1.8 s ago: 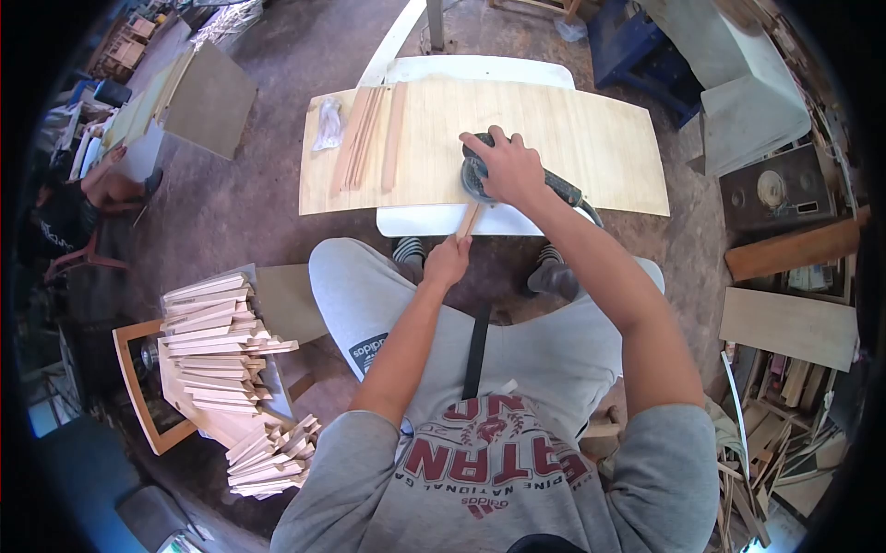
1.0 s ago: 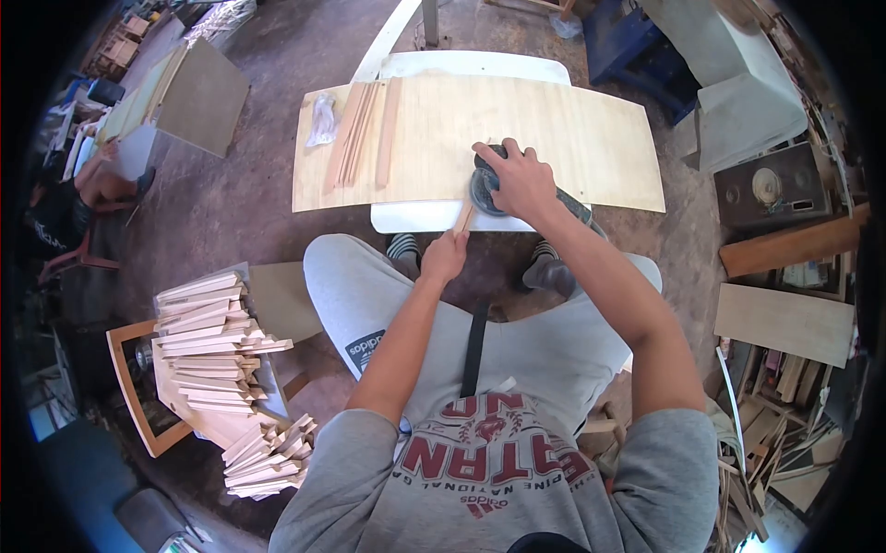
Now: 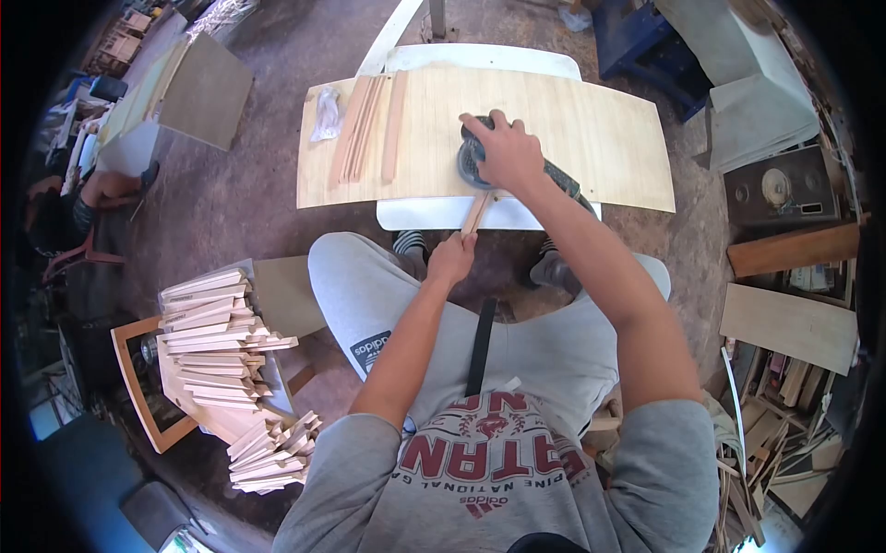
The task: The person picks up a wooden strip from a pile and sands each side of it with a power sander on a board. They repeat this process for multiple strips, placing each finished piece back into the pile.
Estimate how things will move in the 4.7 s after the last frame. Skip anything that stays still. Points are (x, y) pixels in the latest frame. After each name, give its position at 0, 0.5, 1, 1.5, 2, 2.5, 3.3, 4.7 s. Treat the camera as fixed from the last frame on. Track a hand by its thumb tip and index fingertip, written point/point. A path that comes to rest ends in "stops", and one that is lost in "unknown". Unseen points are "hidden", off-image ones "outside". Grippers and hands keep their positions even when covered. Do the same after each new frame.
dark green power sander: (490, 160) (504, 175) (494, 138) (489, 171) (479, 187) (483, 187) (506, 155) (594, 164)
light wooden strip: (480, 199) (479, 202) (484, 193) (479, 208) (473, 221) (474, 220) (488, 196) (474, 181)
left hand: (472, 232)/(462, 243) (474, 232)/(464, 244) (474, 232)/(466, 244) (474, 230)/(466, 240) (474, 232)/(463, 242) (475, 233)/(464, 241) (475, 230)/(465, 239) (472, 215)/(467, 226)
right hand: (489, 160)/(465, 120) (508, 179)/(489, 133) (497, 137)/(482, 90) (492, 177)/(471, 131) (480, 196)/(454, 149) (481, 190)/(452, 152) (507, 160)/(489, 115) (599, 157)/(605, 119)

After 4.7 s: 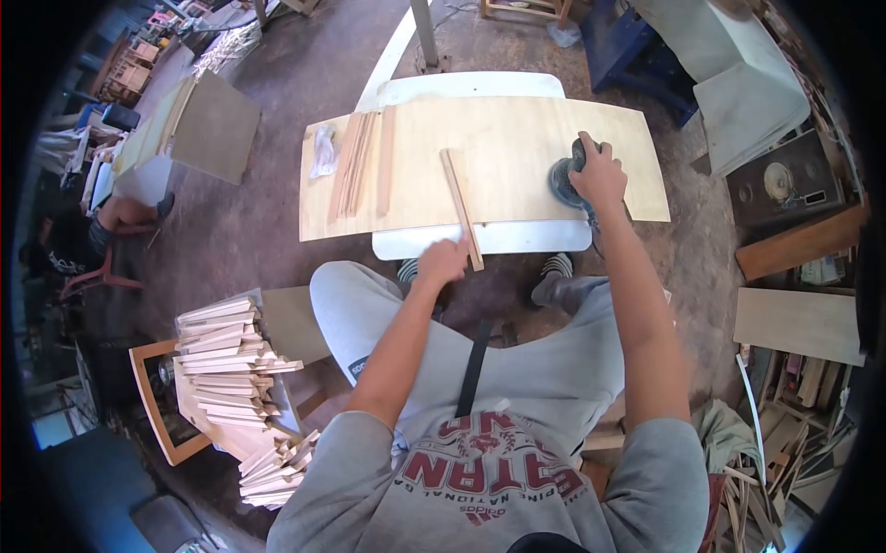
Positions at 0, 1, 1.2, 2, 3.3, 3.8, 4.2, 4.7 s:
dark green power sander: (576, 181) (500, 201) (478, 202) (468, 189) (473, 155) (519, 183) (527, 192) (525, 190)
light wooden strip: (461, 209) (468, 228) (465, 236) (466, 229) (463, 217) (292, 198) (211, 414) hidden
left hand: (461, 242)/(457, 252) (461, 251)/(465, 276) (461, 247)/(468, 275) (464, 247)/(471, 274) (458, 248)/(463, 276) (317, 252)/(334, 253) (229, 409)/(224, 418) (230, 319)/(219, 313)
right hand: (581, 174)/(583, 135) (502, 206)/(489, 159) (482, 210)/(465, 164) (468, 192)/(449, 147) (472, 150)/(467, 107) (518, 168)/(515, 122) (531, 177)/(528, 132) (528, 179)/(526, 133)

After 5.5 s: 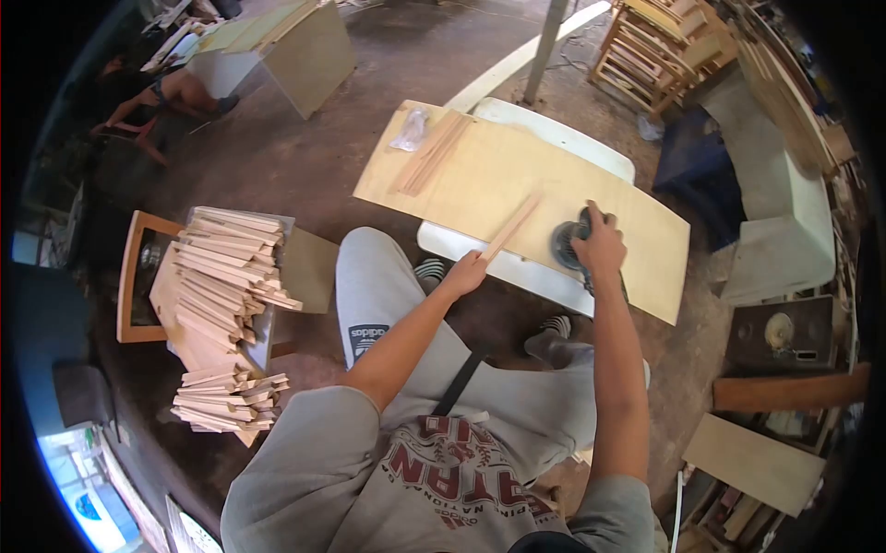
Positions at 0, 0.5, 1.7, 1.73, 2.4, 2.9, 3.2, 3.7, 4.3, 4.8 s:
dark green power sander: (576, 245) (520, 235) (515, 214) (512, 217) (515, 221) (531, 197) (511, 239) (581, 208) (612, 252) (586, 250)
light wooden strip: (509, 229) (497, 257) (502, 252) (502, 254) (501, 254) (506, 244) (498, 256) (497, 233) (483, 232) (494, 232)
left hand: (485, 258)/(486, 269) (485, 268)/(482, 287) (490, 275)/(479, 281) (490, 275)/(480, 281) (490, 276)/(479, 282) (491, 276)/(479, 280) (491, 276)/(478, 282) (484, 262)/(476, 284) (483, 206)/(492, 198) (489, 252)/(487, 256)
right hand: (582, 240)/(592, 204) (524, 241)/(518, 194) (515, 217)/(510, 171) (512, 221)/(507, 174) (517, 227)/(510, 179) (533, 196)/(530, 155) (505, 241)/(494, 198) (578, 197)/(584, 162) (616, 250)/(630, 216) (590, 248)/(599, 209)

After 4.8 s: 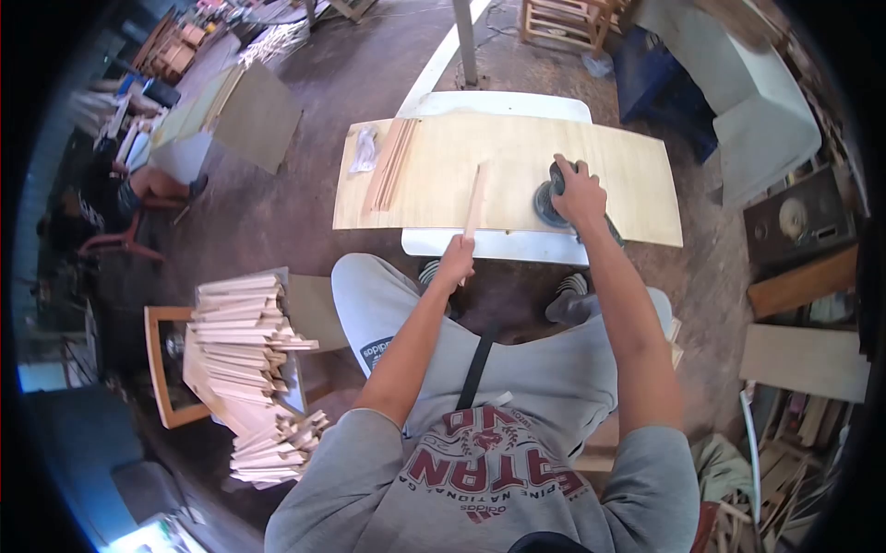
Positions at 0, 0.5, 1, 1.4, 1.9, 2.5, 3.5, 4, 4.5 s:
dark green power sander: (559, 202) (478, 218) (468, 186) (477, 195) (477, 199) (477, 168) (477, 194) (539, 206) (565, 209)
light wooden strip: (472, 217) (472, 250) (479, 235) (477, 243) (476, 245) (476, 233) (471, 241) (303, 213) (225, 380)
left hand: (471, 237)/(471, 241) (481, 255)/(480, 272) (485, 257)/(485, 273) (486, 255)/(483, 273) (486, 255)/(484, 274) (486, 257)/(485, 277) (482, 261)/(480, 277) (333, 244)/(339, 250) (243, 372)/(231, 381)
right hand: (563, 199)/(557, 158) (486, 226)/(471, 180) (473, 191)/(458, 148) (485, 199)/(471, 157) (484, 205)/(473, 160) (481, 167)/(472, 127) (481, 200)/(467, 158) (544, 198)/(540, 153) (570, 196)/(571, 153)

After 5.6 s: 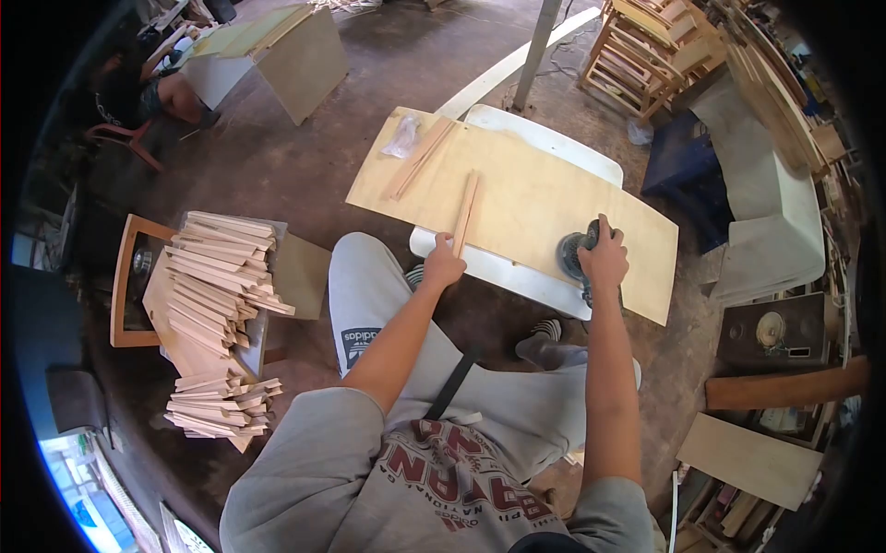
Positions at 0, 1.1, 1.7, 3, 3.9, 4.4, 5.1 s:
dark green power sander: (581, 256) (513, 217) (512, 218) (500, 227) (521, 225) (527, 211) (544, 205)
light wooden strip: (464, 217) (495, 254) (495, 255) (491, 262) (498, 258) (501, 254) (508, 250)
left hand: (458, 260)/(450, 243) (481, 276)/(475, 289) (480, 276)/(473, 286) (481, 275)/(473, 287) (481, 276)/(474, 289) stops
right hand: (586, 252)/(602, 217) (520, 219)/(510, 178) (515, 220)/(510, 174) (500, 234)/(496, 187) (523, 230)/(516, 186) (531, 209)/(527, 169) (546, 204)/(545, 165)

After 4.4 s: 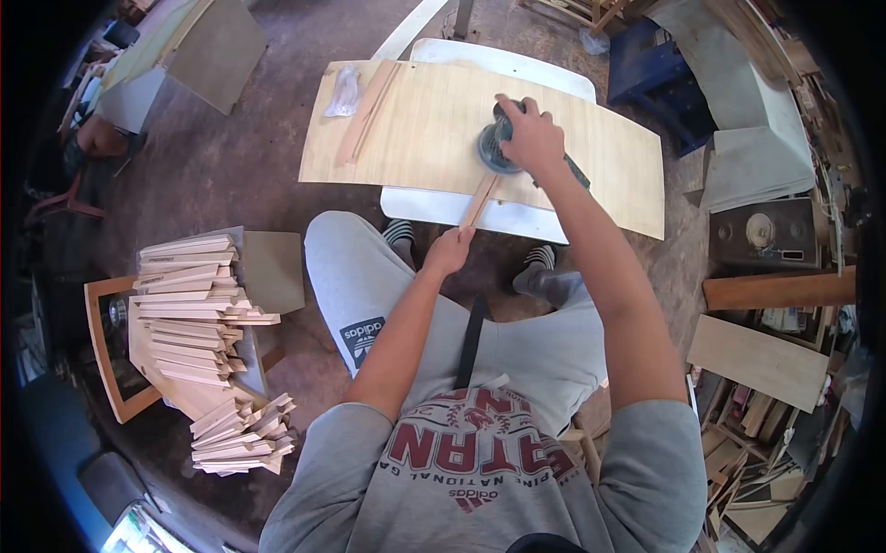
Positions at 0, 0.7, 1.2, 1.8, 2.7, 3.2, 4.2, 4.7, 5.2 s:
dark green power sander: (508, 147) (526, 136) (505, 187) (600, 178) (531, 180) (489, 151) (494, 152) (484, 136) (490, 154)
light wooden strip: (483, 195) (490, 188) (471, 215) (476, 178) (471, 196) stops
left hand: (470, 227)/(463, 239) (472, 229)/(463, 244) (468, 229)/(459, 246) (480, 207)/(469, 211) (468, 228)/(465, 248) stops
right hand: (513, 143)/(500, 100) (527, 135)/(519, 92) (499, 186)/(482, 143) (610, 175)/(618, 139) (534, 187)/(534, 137) (494, 156)/(483, 108) (500, 156)/(491, 109) (489, 140)/(477, 93) (494, 159)/(483, 112)

